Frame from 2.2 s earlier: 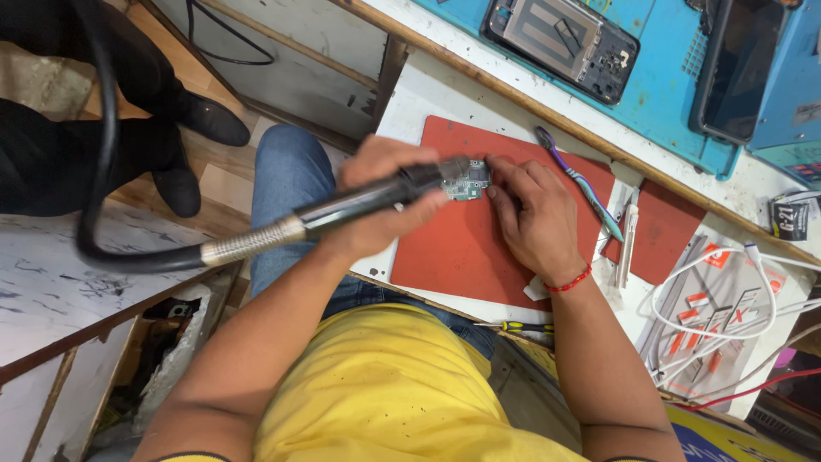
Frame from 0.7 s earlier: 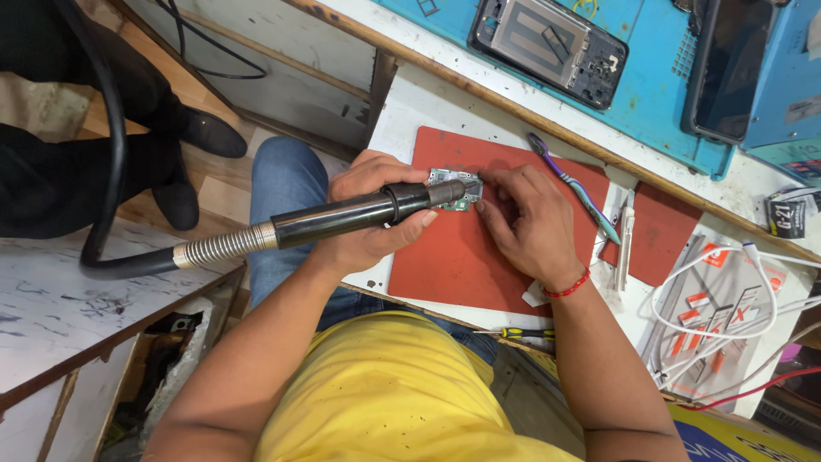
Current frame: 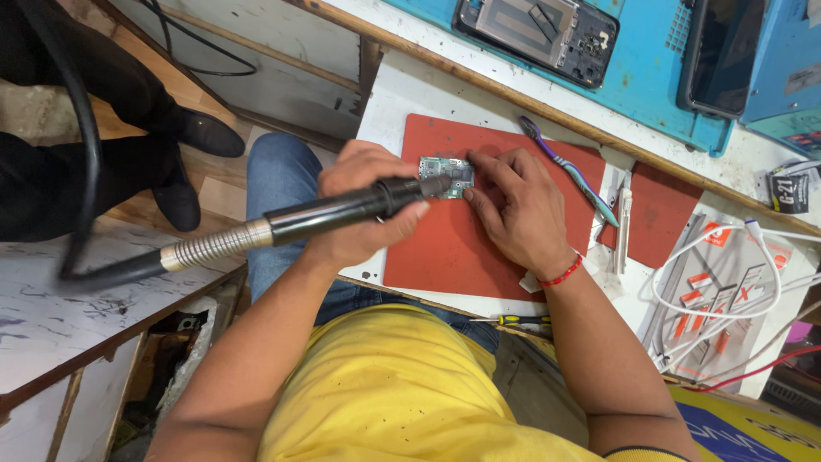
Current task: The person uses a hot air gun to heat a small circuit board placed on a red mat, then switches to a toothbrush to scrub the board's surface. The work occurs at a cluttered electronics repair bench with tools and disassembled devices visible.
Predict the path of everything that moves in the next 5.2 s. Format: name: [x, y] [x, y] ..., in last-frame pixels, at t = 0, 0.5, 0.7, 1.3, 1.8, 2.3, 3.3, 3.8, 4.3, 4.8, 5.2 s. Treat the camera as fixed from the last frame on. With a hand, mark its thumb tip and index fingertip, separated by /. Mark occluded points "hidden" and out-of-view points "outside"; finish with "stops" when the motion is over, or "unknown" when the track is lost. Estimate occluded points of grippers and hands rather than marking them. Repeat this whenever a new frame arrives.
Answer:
black hot air gun: [339, 210] [353, 213] [347, 207] [352, 219] [353, 224] [351, 226] [358, 225] [361, 221] [361, 220] [354, 211] [332, 219]
small green circuit board: [445, 177] [459, 164] stops
left hand: [426, 210]/[414, 176] [437, 217]/[427, 179] [431, 199]/[415, 159] [435, 218]/[423, 172] [438, 232]/[432, 187] [439, 226]/[428, 182] [440, 225]/[428, 179] [443, 221]/[429, 173] [443, 218]/[427, 168] [435, 212]/[420, 168] [426, 213]/[408, 164]
right hand: [469, 193]/[472, 158] [485, 179]/[486, 145] [492, 179]/[489, 143] [506, 188]/[525, 198] [529, 206]/[566, 228] [503, 194]/[519, 196] [485, 198]/[490, 151] [485, 199]/[488, 151] [483, 202]/[490, 155] stops

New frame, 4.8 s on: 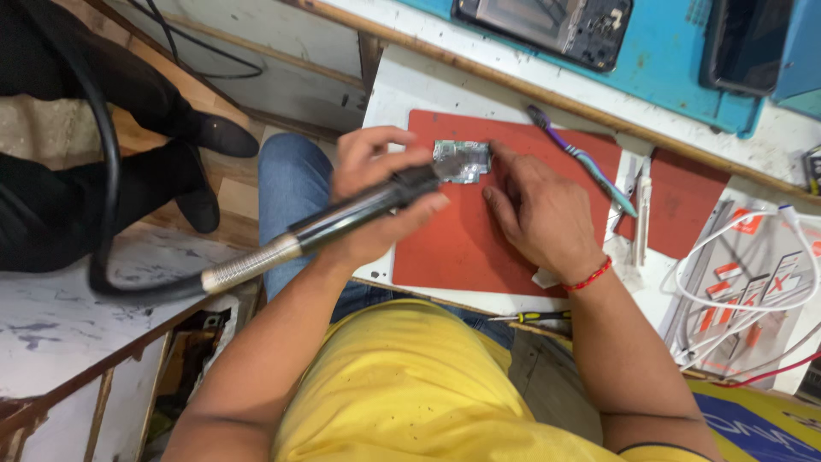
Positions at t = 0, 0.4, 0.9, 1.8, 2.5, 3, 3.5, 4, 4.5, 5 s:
black hot air gun: [357, 209] [334, 218] [389, 213] [408, 201] [378, 220] [343, 223] [354, 225] [338, 216] [352, 222] [346, 220]
small green circuit board: [460, 160] [460, 159] [476, 183] [504, 189] [480, 174] [463, 169] [468, 174] [476, 159] [476, 177] [469, 178]
left hand: [438, 206]/[421, 162] [428, 207]/[408, 158] [453, 223]/[437, 184] [479, 217]/[464, 177] [455, 232]/[444, 185] [435, 204]/[412, 160] [440, 207]/[418, 163] [430, 197]/[405, 153] [443, 215]/[425, 169] [440, 203]/[419, 156]
right hand: [489, 193]/[494, 143] [486, 197]/[489, 147] [458, 172]/[461, 128] [482, 152]/[486, 109] [507, 201]/[511, 153] [491, 196]/[495, 149] [494, 182]/[493, 148] [502, 175]/[501, 143] [500, 184]/[499, 150] [515, 176]/[567, 109]

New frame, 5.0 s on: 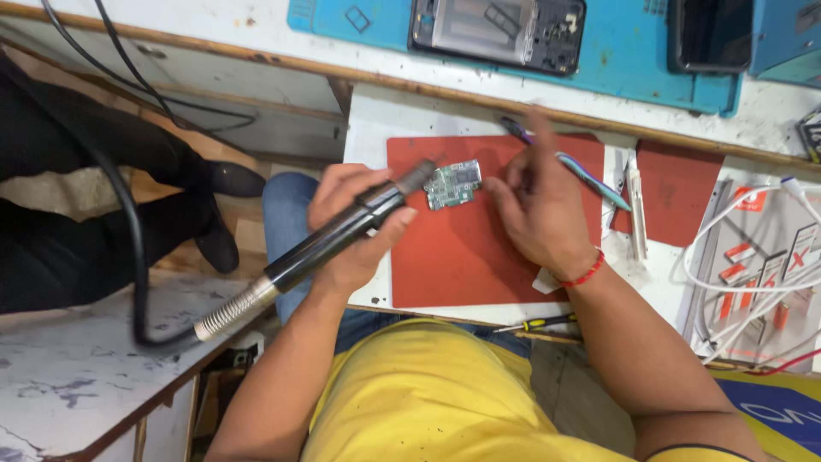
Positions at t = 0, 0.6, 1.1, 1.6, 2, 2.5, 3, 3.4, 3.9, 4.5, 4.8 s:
small green circuit board: [453, 184] [453, 184] [450, 179] [449, 182] [439, 185] [438, 185] [442, 184] [435, 187] stops
left hand: [417, 212]/[390, 170] [411, 226]/[389, 186] [413, 217]/[389, 173] [416, 217]/[390, 175] [424, 232]/[403, 187] [422, 227]/[401, 185] [422, 223]/[399, 181] [413, 221]/[393, 181] [416, 218]/[391, 178] [418, 227]/[395, 186] [415, 217]/[389, 176]
right hand: [492, 176]/[531, 102] [495, 195]/[481, 163] [486, 194]/[477, 151] [481, 187]/[477, 155] [475, 192]/[470, 161] [475, 194]/[468, 155] [478, 193]/[472, 158] [508, 202]/[474, 176] [475, 198]/[472, 148] [469, 190]/[465, 156] [472, 187]/[464, 154]

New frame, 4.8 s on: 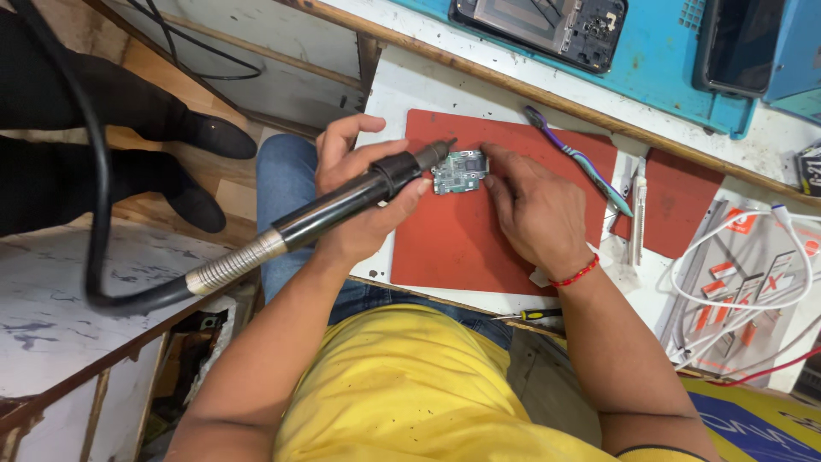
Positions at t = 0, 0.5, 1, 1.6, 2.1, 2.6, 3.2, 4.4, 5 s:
black hot air gun: [340, 205] [341, 209] [332, 208] [352, 217] [346, 210] [344, 209] [361, 227] [366, 222] [341, 204]
left hand: [433, 200]/[412, 156] [437, 202]/[418, 158] [435, 189]/[410, 141] [437, 212]/[420, 170] [440, 194]/[418, 149] [435, 201]/[414, 158] [440, 224]/[429, 175] [442, 221]/[426, 173] [436, 202]/[417, 153]
right hand: [488, 179]/[486, 146] [492, 180]/[491, 146] [497, 180]/[502, 127] [503, 190]/[496, 149] [498, 178]/[493, 141] [499, 174]/[492, 147] [495, 182]/[486, 151] [489, 176]/[492, 143] [486, 190]/[485, 156]

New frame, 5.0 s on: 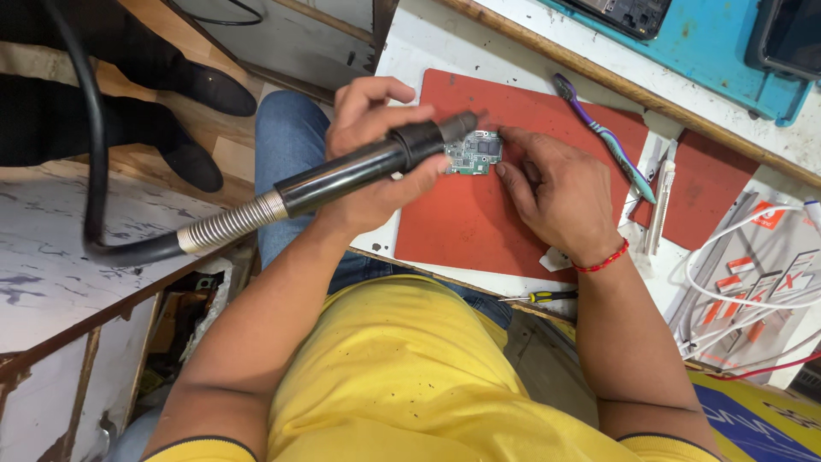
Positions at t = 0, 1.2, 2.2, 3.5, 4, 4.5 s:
small green circuit board: [471, 151] [488, 132] [495, 130] [472, 151] [475, 152] [479, 145]
right hand: [502, 168]/[503, 131] [512, 155]/[516, 117] [523, 151]/[525, 116] [501, 165]/[500, 129] [499, 166]/[502, 128] [504, 158]/[507, 125]

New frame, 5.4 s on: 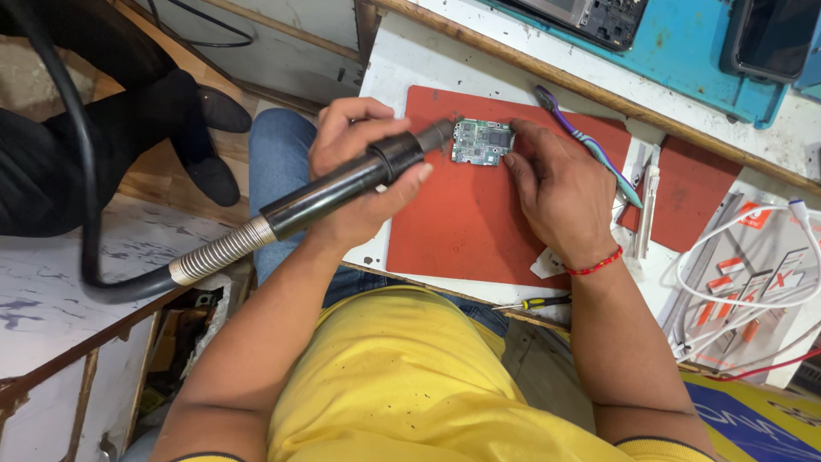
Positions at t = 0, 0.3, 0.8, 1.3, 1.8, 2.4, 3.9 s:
black hot air gun: [331, 191] [348, 202] [331, 200] [351, 205] [338, 195] [356, 213] [349, 202]
small green circuit board: [482, 142] [481, 141] [481, 144] [468, 158] [471, 157] [475, 152] [477, 162]
left hand: [433, 180]/[411, 133] [436, 189]/[416, 140] [431, 181]/[410, 136] [446, 207]/[433, 154] [445, 194]/[424, 144] [444, 205]/[431, 152] [446, 201]/[432, 149]
right hand: [507, 157]/[514, 125] [509, 157]/[514, 124] [510, 160]/[515, 130] [497, 169]/[502, 134] [498, 170]/[503, 136] [507, 164]/[511, 130] [501, 174]/[506, 139]

